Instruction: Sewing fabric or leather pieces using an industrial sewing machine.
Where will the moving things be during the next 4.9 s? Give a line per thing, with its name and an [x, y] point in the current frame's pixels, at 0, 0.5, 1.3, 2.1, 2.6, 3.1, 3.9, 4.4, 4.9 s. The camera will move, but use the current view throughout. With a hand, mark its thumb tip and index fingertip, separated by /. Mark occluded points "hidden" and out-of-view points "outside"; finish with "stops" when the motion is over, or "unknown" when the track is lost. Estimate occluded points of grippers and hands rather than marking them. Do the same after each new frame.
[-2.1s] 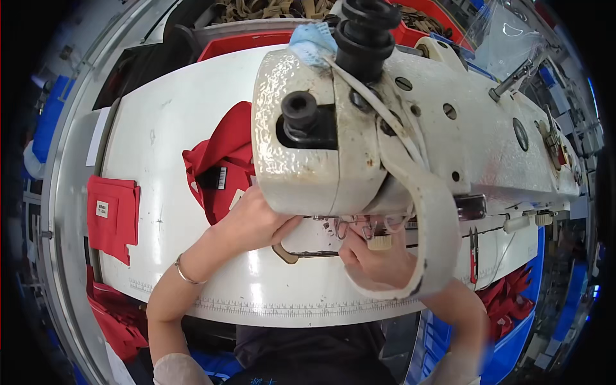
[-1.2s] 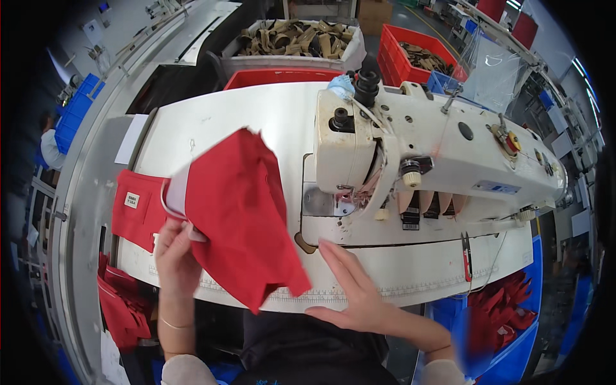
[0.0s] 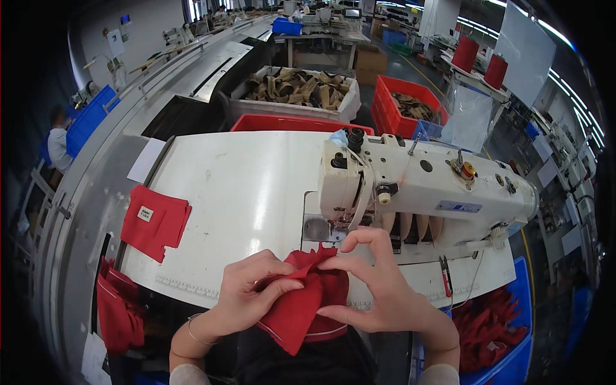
sewn red fabric pouch with white trim: [306, 298] [311, 306] [256, 292] [283, 258] [278, 253] [280, 250] [264, 208] [266, 204] [270, 205]
left hand: [295, 280]/[297, 273] [299, 291]/[293, 280] [269, 245]/[277, 239] [316, 231]/[329, 211] [337, 212]/[348, 195] [315, 226]/[325, 209] [307, 248]/[320, 239] [309, 244]/[318, 238] [282, 194]/[286, 188]
right hand: [328, 299]/[333, 276] [330, 296]/[340, 283] [294, 299]/[300, 278] [338, 288]/[328, 273] [341, 275]/[332, 261] [339, 279]/[328, 267] [343, 264]/[338, 249] [343, 269]/[350, 268] [336, 276]/[335, 267]

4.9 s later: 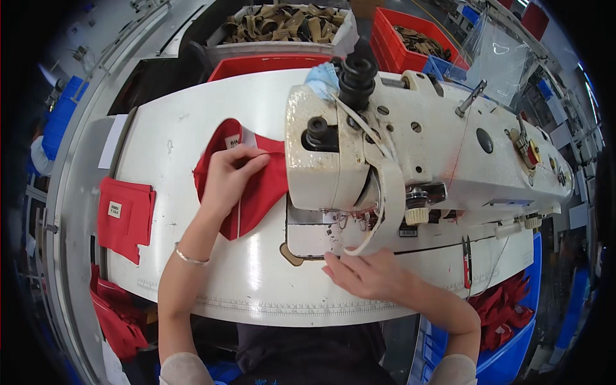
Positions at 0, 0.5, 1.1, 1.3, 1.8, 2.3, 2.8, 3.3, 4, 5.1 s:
sewn red fabric pouch with white trim: [245, 181] [239, 299] [515, 319] [508, 305] hidden hidden hidden hidden hidden hidden
red fabric panel with pocket and white logo patch: [125, 217] [125, 217] [125, 217] [125, 217] [125, 217] [134, 212] [133, 213] [132, 211] [239, 273] [237, 268]
left hand: [259, 163]/[264, 154] [206, 273]/[217, 258] [281, 297]/[283, 283] [283, 287]/[289, 280] [136, 228]/[135, 225] [139, 218]/[137, 216] [135, 217]/[133, 217] [150, 224]/[149, 223] [268, 279]/[265, 244] [108, 317]/[109, 311]
right hand: [337, 268]/[334, 259] [264, 302]/[273, 299] [512, 337]/[533, 318] [459, 317]/[475, 310] [346, 312]/[351, 310] [315, 291]/[302, 285] [314, 290]/[299, 284] [316, 289]/[301, 281] [300, 278]/[302, 246] [340, 292]/[336, 283]

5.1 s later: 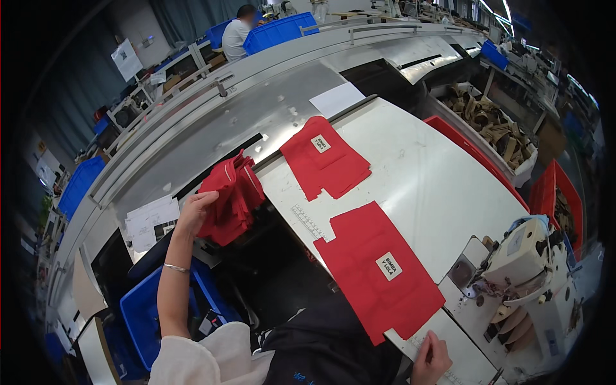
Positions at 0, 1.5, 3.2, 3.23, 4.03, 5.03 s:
red fabric panel with white stripe: [223, 197] [354, 322] [405, 287] [405, 287] [403, 285] [408, 271]
left hand: [215, 194]/[220, 191] [329, 263]/[332, 256] [446, 290]/[452, 286] [446, 291]/[450, 289] [446, 297]/[449, 293] [443, 293]/[445, 291]
right hand: [428, 341]/[431, 333] [401, 349]/[398, 344] [441, 310]/[438, 308] [442, 310]/[438, 308] [440, 313]/[439, 310] [435, 330]/[441, 313]

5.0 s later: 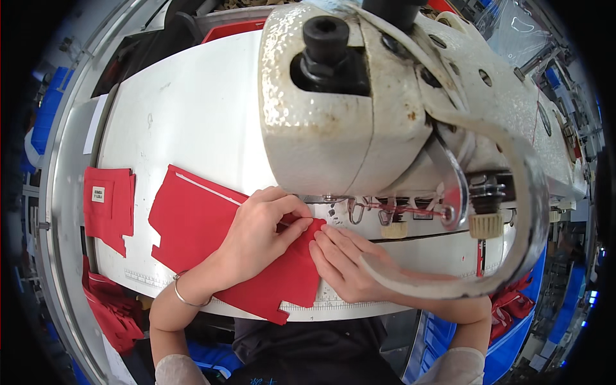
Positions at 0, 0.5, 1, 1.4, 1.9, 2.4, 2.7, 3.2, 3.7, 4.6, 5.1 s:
red fabric panel with white stripe: [231, 245] [229, 245] [230, 243] [234, 214] [235, 207] [233, 207] [231, 202] [225, 206] [226, 203] [230, 190] [231, 193]
left hand: [303, 224]/[302, 219] [306, 222]/[300, 221] [305, 221]/[301, 218] [309, 192]/[312, 171] [307, 185]/[311, 166] [308, 183]/[311, 164] [289, 216]/[310, 203] [284, 220]/[311, 209] [299, 220]/[305, 211] [310, 229]/[315, 211] [307, 240]/[316, 224]
right hand: [338, 264]/[323, 247] [336, 271]/[324, 246] [339, 265]/[323, 246] [348, 219]/[328, 208] [340, 231]/[324, 217] [346, 226]/[331, 210] [341, 253]/[328, 236] [339, 257]/[328, 239] [341, 253]/[326, 236] [348, 234]/[335, 218] [348, 240]/[339, 227]

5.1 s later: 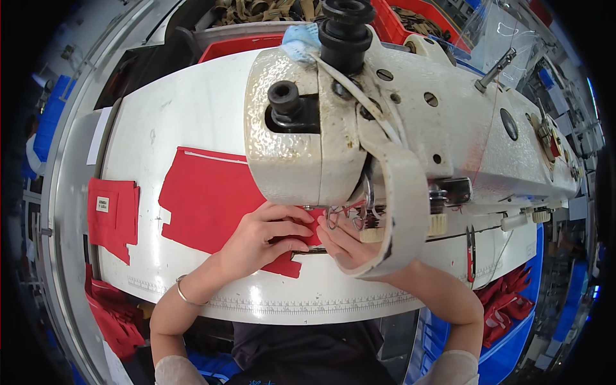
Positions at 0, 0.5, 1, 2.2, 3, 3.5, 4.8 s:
red fabric panel with white stripe: [229, 204] [230, 205] [231, 206] [232, 205] [198, 193] [223, 196] [223, 196]
black care labels: hidden hidden hidden hidden hidden [431, 199] [313, 271]
left hand: [301, 248]/[308, 233] [303, 247]/[307, 236] [303, 251]/[308, 237] [299, 244]/[307, 236] [257, 226]/[269, 209] outside [313, 268]/[333, 268]
right hand: [339, 248]/[330, 236] [339, 247]/[329, 236] [339, 248]/[329, 236] [339, 246]/[325, 232] [364, 279]/[357, 265] [434, 211]/[435, 202] [405, 235]/[409, 225]

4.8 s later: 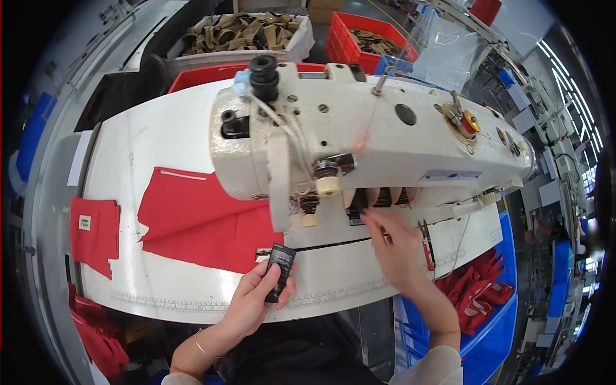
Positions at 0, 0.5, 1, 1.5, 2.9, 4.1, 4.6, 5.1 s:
red fabric panel with pocket and white logo patch: [219, 243] [219, 243] [219, 243] [219, 243] [230, 253] [243, 263] [242, 262] [235, 255]
black care labels: [279, 269] [266, 297] [274, 296] [276, 299] [255, 230] hidden hidden hidden
left hand: [278, 266]/[297, 266] [269, 291]/[282, 290] [271, 301]/[280, 300] [275, 300]/[281, 305] [248, 208]/[256, 194] [251, 228]/[259, 220] [250, 227]/[258, 217] [248, 216]/[258, 201]
right hand: [360, 232]/[362, 223] [286, 305]/[275, 275] [284, 323]/[286, 276] [289, 321]/[291, 280] [299, 252]/[282, 241] [291, 265]/[279, 239] [284, 262]/[270, 240] [293, 247]/[283, 239]

